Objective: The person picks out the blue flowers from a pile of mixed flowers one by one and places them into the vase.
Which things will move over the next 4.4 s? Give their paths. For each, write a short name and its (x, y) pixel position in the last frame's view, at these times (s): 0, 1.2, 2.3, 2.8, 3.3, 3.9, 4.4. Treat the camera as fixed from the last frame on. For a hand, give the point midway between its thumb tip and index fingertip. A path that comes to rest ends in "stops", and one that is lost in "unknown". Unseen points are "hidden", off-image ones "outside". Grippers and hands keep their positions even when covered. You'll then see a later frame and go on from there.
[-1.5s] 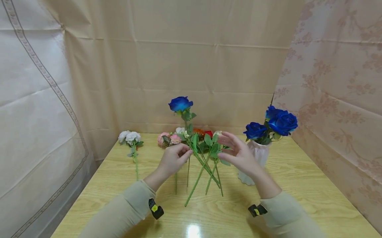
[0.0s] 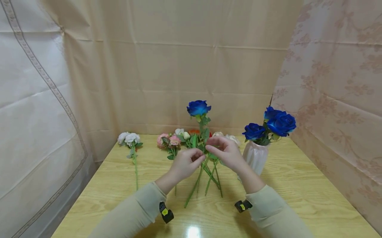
blue rose: (199, 110) (203, 111) (213, 108) (218, 103) (228, 96) (242, 88) (261, 79)
left hand: (205, 157) (211, 159) (191, 154) (186, 149) (191, 146) (199, 145) (206, 141)
right hand: (208, 145) (210, 146) (220, 143) (226, 139) (236, 134) (248, 128) (259, 119)

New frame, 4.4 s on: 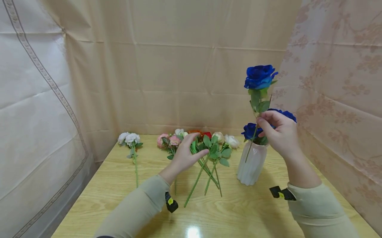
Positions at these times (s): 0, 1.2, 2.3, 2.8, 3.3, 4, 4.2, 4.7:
blue rose: (260, 79) (301, 57) (294, 56) (284, 67) (258, 79) (231, 103) (227, 107) (233, 112)
left hand: (205, 141) (217, 134) (219, 132) (220, 134) (219, 135) (217, 138) (216, 139) (215, 142)
right hand: (258, 119) (279, 102) (279, 98) (273, 105) (265, 114) (253, 127) (251, 130) (253, 136)

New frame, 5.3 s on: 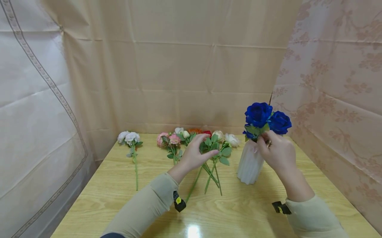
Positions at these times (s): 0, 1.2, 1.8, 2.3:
blue rose: (258, 116) (254, 105) (264, 119) (267, 126)

